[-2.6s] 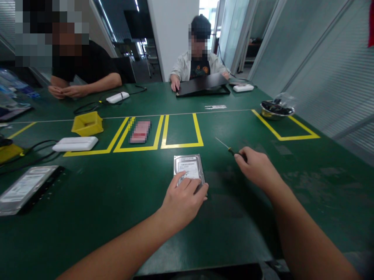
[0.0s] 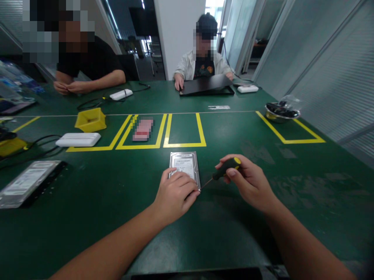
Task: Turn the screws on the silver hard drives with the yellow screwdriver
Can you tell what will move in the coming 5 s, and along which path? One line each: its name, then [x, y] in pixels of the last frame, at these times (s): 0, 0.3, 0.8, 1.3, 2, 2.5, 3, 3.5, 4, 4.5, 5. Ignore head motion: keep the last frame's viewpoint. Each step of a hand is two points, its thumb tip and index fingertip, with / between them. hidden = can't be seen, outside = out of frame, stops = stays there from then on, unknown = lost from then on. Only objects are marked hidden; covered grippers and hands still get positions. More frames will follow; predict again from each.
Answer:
black and yellow screwdriver: [222, 172] [221, 172] [220, 175] [214, 174] [206, 177] [203, 180] [204, 177] stops
right hand: [226, 169]/[221, 162] [226, 172]/[221, 163] [221, 178]/[216, 165] [219, 179]/[211, 164] [207, 179]/[202, 177] [211, 176]/[206, 184] [213, 172]/[202, 181] [208, 167]/[204, 171] [218, 172]/[202, 184] [212, 173]/[204, 178] [210, 170]/[203, 177]

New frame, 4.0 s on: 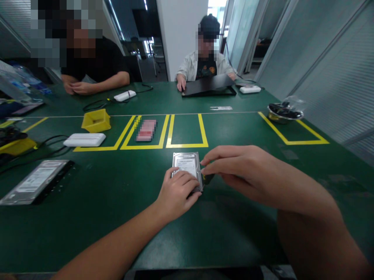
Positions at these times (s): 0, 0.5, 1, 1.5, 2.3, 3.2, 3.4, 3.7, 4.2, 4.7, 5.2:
right hand: [221, 173]/[206, 184] [215, 174]/[207, 178] [213, 170]/[206, 177] [213, 172]/[207, 179] [214, 172]/[202, 176] [211, 172]/[204, 178] [208, 173]/[203, 175] [211, 174]/[205, 177] [211, 172]/[209, 174] [212, 170]/[204, 171] [211, 169]/[205, 173]

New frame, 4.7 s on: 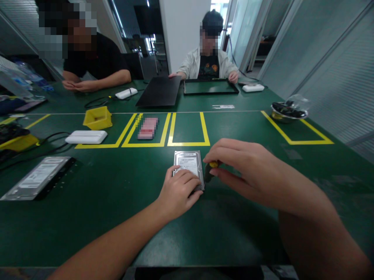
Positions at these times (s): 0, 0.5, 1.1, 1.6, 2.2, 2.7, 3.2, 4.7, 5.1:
right hand: [215, 169]/[207, 170] [214, 168]/[207, 172] [213, 173]/[207, 176] [212, 173]/[206, 175] [213, 171]/[207, 176] [214, 170]/[209, 175] [214, 171]/[207, 175] [214, 172]/[211, 178] [216, 169]/[204, 172]

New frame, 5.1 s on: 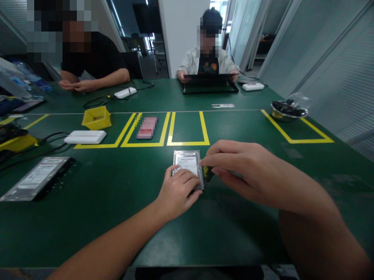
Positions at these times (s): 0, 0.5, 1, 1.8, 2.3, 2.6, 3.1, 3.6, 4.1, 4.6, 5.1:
black and yellow screwdriver: [207, 173] [207, 173] [208, 172] [208, 173] [209, 172] [209, 172] [209, 172] [207, 175] [208, 176] [220, 167] [241, 149]
right hand: [216, 169]/[203, 172] [215, 169]/[202, 171] [214, 167]/[204, 170] [214, 168]/[206, 173] [213, 170]/[208, 172] [213, 172]/[210, 174] [213, 172]/[209, 172] [214, 172]/[204, 174] [213, 176]/[204, 178] [230, 166]/[220, 163] [243, 150]/[247, 152]

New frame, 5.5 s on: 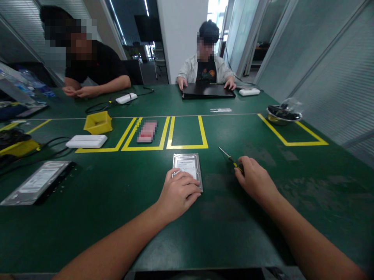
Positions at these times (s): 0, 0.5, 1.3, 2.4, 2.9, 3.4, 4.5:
silver hard drive: [187, 173] [188, 172] [185, 174] [131, 187] outside outside [9, 205]
silver hard drive: [39, 182] [39, 182] [39, 182] [39, 182] [39, 182] [39, 182] [54, 167]
left hand: [200, 192]/[201, 193] [201, 183]/[196, 165] [201, 180]/[195, 150] [140, 199]/[127, 171] [19, 244]/outside outside [21, 207]/outside
right hand: [237, 168]/[238, 166] [237, 167]/[236, 159] [234, 167]/[239, 154] [232, 170]/[237, 156] [234, 170]/[240, 156] stops

